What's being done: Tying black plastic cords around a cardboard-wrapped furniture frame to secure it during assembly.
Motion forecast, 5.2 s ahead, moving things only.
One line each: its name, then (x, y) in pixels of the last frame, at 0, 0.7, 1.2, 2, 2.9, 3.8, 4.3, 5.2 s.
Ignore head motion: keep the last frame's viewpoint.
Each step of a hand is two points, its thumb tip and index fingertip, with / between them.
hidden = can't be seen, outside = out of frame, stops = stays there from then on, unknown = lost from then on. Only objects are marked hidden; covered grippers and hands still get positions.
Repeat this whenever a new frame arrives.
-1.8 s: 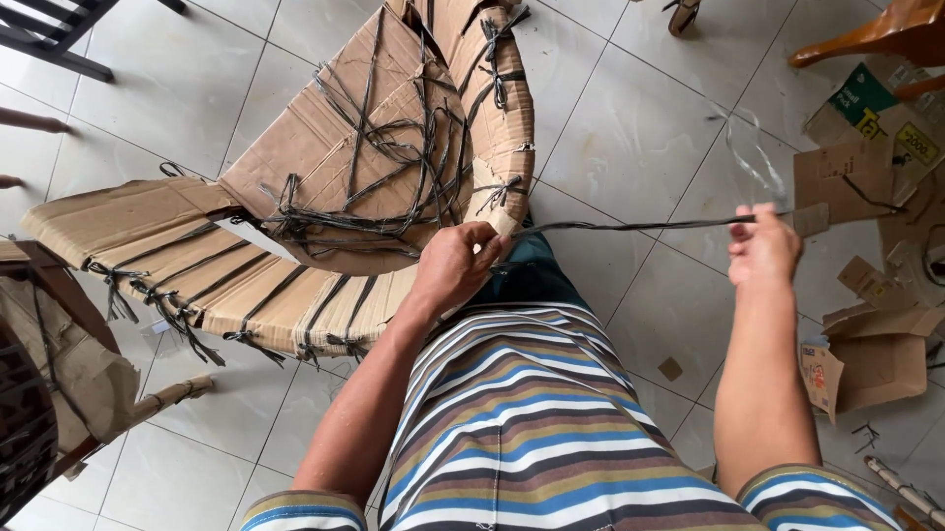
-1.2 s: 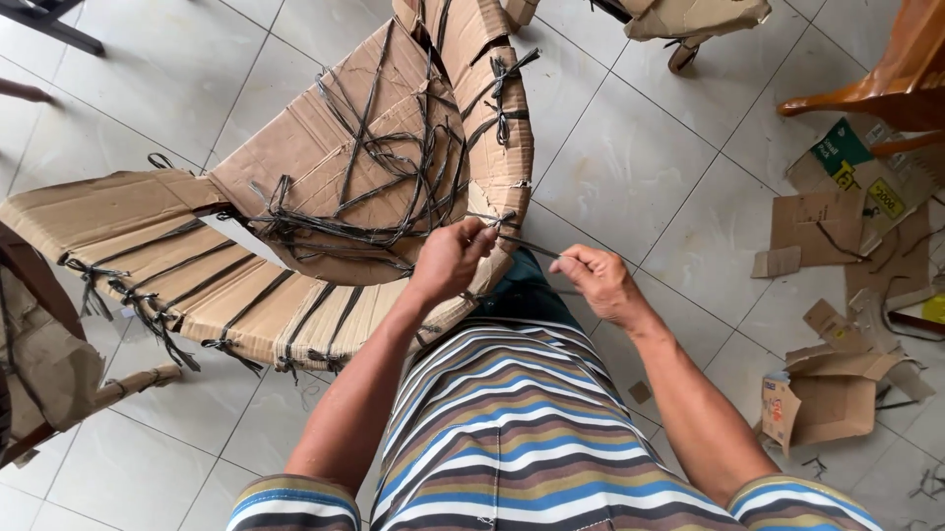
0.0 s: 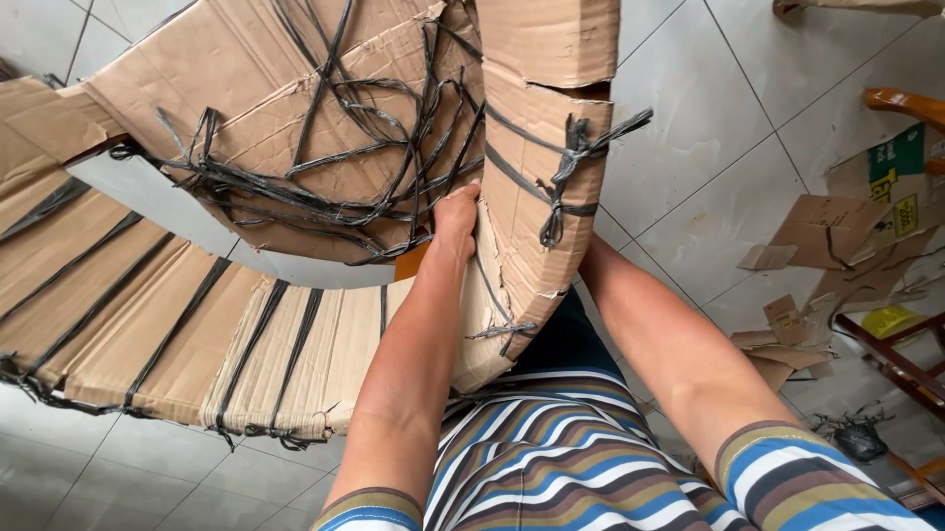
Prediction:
black plastic cord: (478, 199) (463, 192) (598, 270) (588, 332) (608, 294) (570, 282) (553, 284) (546, 297)
left hand: (478, 182)/(480, 188) (409, 181)/(430, 191) (468, 275)/(484, 273) (597, 328)/(569, 324) (580, 269)/(582, 274) (583, 272)/(561, 283) (570, 268)/(550, 271) (548, 321)/(534, 289)
right hand: (567, 208)/(561, 217) (555, 220)/(550, 227) (639, 268)/(627, 281) (612, 354)/(607, 355) (671, 312)/(659, 300) (577, 289)/(584, 267) (560, 293)/(567, 288) (561, 300)/(552, 295)

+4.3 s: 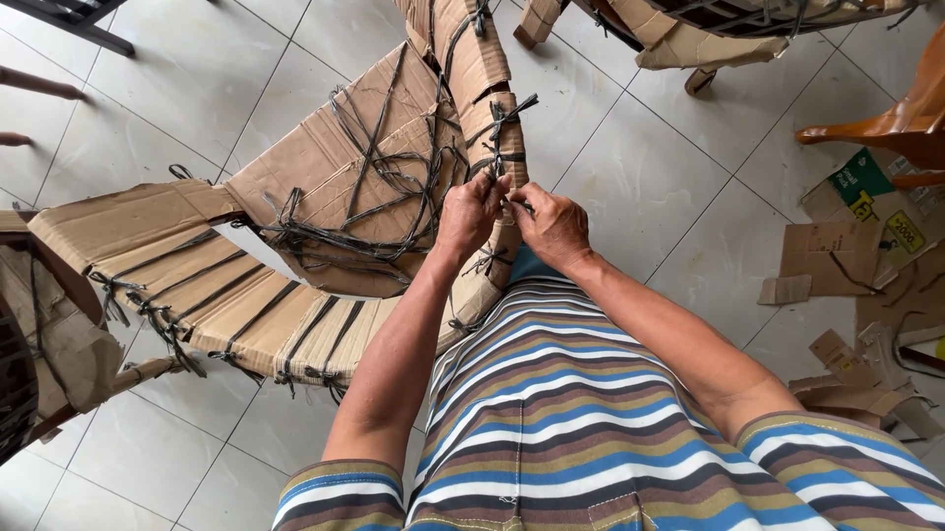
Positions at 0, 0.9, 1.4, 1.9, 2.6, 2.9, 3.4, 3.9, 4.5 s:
black plastic cord: (505, 199) (506, 216) (523, 209) (531, 210) (530, 207) (531, 205) (539, 212) (529, 194) (527, 191)
left hand: (509, 180)/(505, 198) (508, 228)/(499, 217) (489, 224)/(479, 229) (484, 198)/(485, 214) (500, 216)/(506, 194) (499, 218)/(490, 218) (501, 208)/(502, 224) (526, 210)/(529, 201) (530, 210)/(531, 202)
right hand: (510, 202)/(515, 201) (515, 214)/(511, 216) (561, 198)/(559, 204) (580, 196)/(580, 208) (581, 188)/(581, 200) (582, 189)/(582, 201) (608, 204)/(606, 220) (546, 189)/(549, 205) (524, 195)/(511, 196)

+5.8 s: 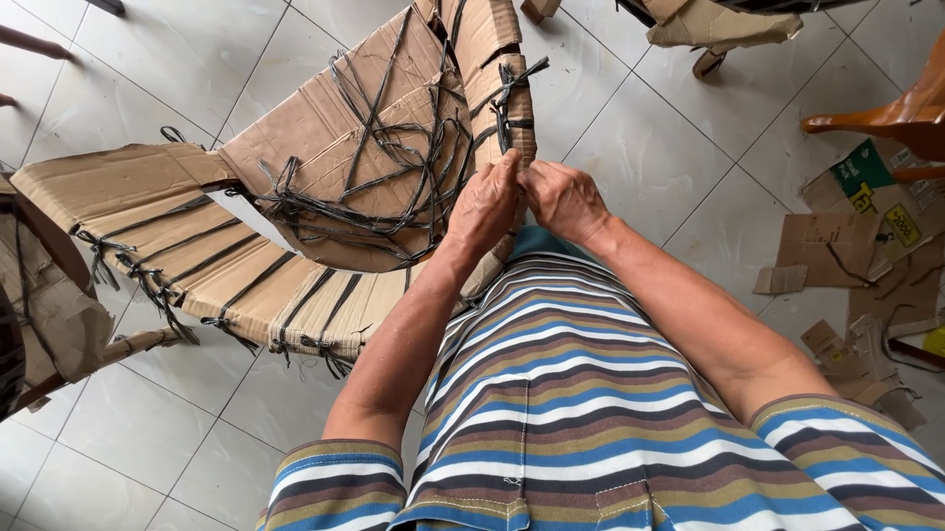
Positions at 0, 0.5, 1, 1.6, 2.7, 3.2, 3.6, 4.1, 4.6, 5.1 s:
black plastic cord: (514, 165) (511, 185) stops
bundle of loose black cords: (369, 215) (369, 215) (369, 215) (369, 215) (369, 215) (369, 215) (369, 215) (369, 215) (376, 208) (344, 216)
left hand: (515, 190)/(523, 158) (521, 207)/(507, 186) (501, 194)/(495, 197) (428, 259)/(420, 241) (424, 269)/(421, 269) (424, 268)/(418, 266) (423, 274)/(412, 269) (419, 277)/(405, 274) stops
right hand: (523, 181)/(527, 187) (513, 187)/(507, 189) (527, 175)/(534, 178) (658, 292)/(643, 290) (674, 293)/(658, 281) (500, 268)/(485, 273) (430, 188)/(418, 189) (449, 177)/(449, 181) (447, 181)/(450, 183) (415, 206)/(413, 202)

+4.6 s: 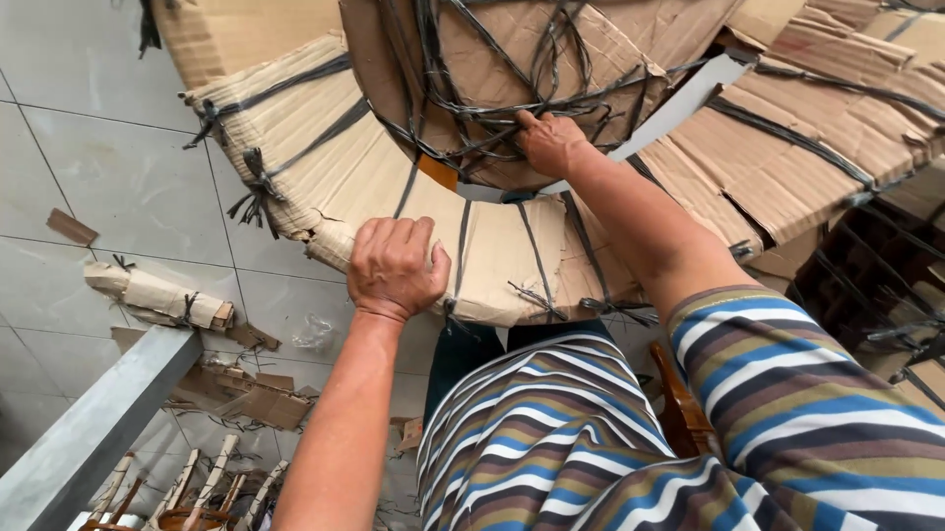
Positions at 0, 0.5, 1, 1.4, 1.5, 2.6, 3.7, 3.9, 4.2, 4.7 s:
black plastic cord: hidden (493, 136) (492, 259) (523, 310) (528, 304) (566, 320) (629, 414) (612, 433) (599, 433) (649, 444)
bundle of loose black cords: (480, 115) (479, 135) (470, 230) (460, 194) (456, 181) (461, 139) (457, 93) stops
left hand: (435, 247)/(428, 225) (433, 251)/(428, 231) (468, 271)/(464, 270) (476, 232)/(490, 257) (460, 204)/(479, 233) (477, 218)/(481, 243) (587, 446)/(588, 432) (588, 445)/(573, 436) (598, 438)/(579, 438) (578, 429)/(560, 422)
right hand: (530, 146)/(526, 143) (506, 166)/(511, 162) (521, 297)/(519, 276) (583, 354)/(573, 341) (621, 363)/(612, 347) (661, 401)/(658, 390) (682, 413)/(692, 394) (639, 431)/(633, 406) (582, 437)/(586, 431) (650, 469)/(688, 445)

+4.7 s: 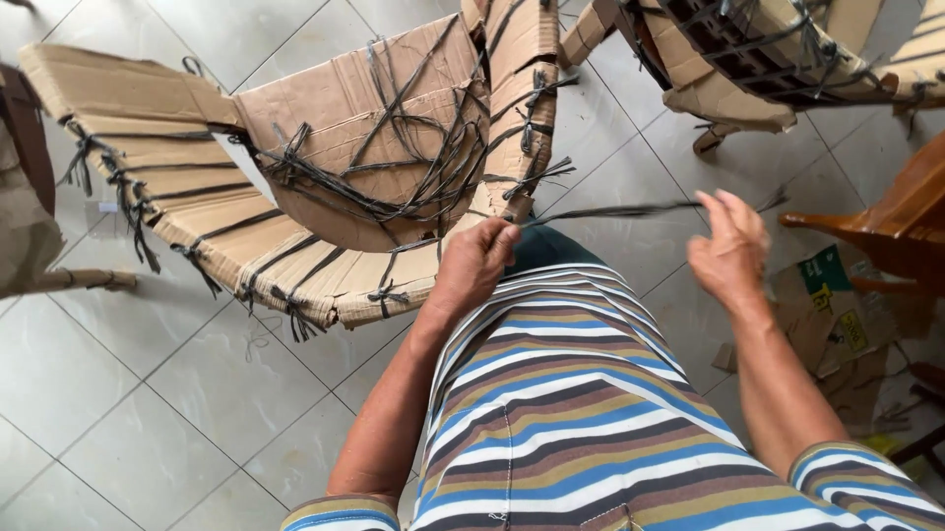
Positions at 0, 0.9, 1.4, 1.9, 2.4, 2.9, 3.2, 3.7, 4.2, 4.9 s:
black plastic cord: (628, 211) (614, 134) (482, 111) (475, 95) (579, 18) (576, 15) (573, 29) (552, 27) (547, 39) (545, 33)
left hand: (516, 229)/(520, 245) (484, 108)/(490, 117) (489, 92)/(498, 115) (440, 84)/(448, 83) outside/(467, 1) (564, 11)/(563, 11) (573, 42)/(580, 40) (546, 12)/(545, 38) outside/(539, 10) (532, 48)/(528, 59)
right hand: (705, 241)/(700, 195) (669, 93)/(659, 103) (539, 116)/(537, 124) (545, 113)/(548, 122) (621, 52)/(620, 72) (591, 12)/(594, 21) (580, 1)/(586, 12) (569, 28)/(567, 3) (554, 45)/(555, 43) (570, 13)/(572, 19)

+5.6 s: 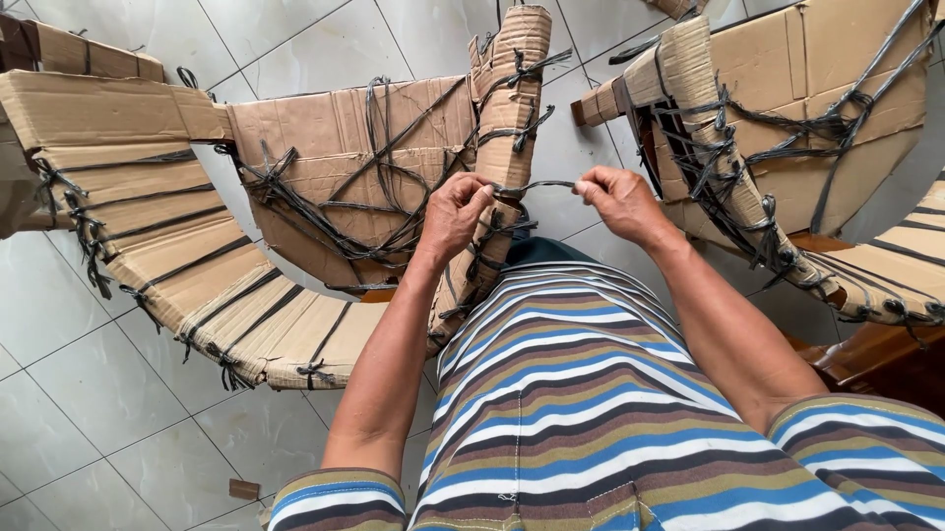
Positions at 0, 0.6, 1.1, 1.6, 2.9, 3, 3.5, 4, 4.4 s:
black plastic cord: (526, 187) (512, 192) (513, 187) (517, 182) (513, 161) (511, 159) (502, 159) (513, 160) (504, 167)
left hand: (490, 190)/(492, 201) (502, 191)/(499, 200) (502, 187)/(499, 199) (483, 177)/(489, 185) (524, 172)/(525, 171) (523, 172)/(525, 173) (513, 164)/(514, 166) (510, 184)/(493, 150) (507, 184)/(491, 147)
right hand: (578, 185)/(576, 192) (518, 200)/(527, 188) (529, 185)/(534, 180) (554, 181)/(562, 188) (524, 161)/(514, 154) (519, 163)/(513, 166) (511, 173)/(513, 168) (512, 164)/(515, 159) (514, 174)/(506, 169)

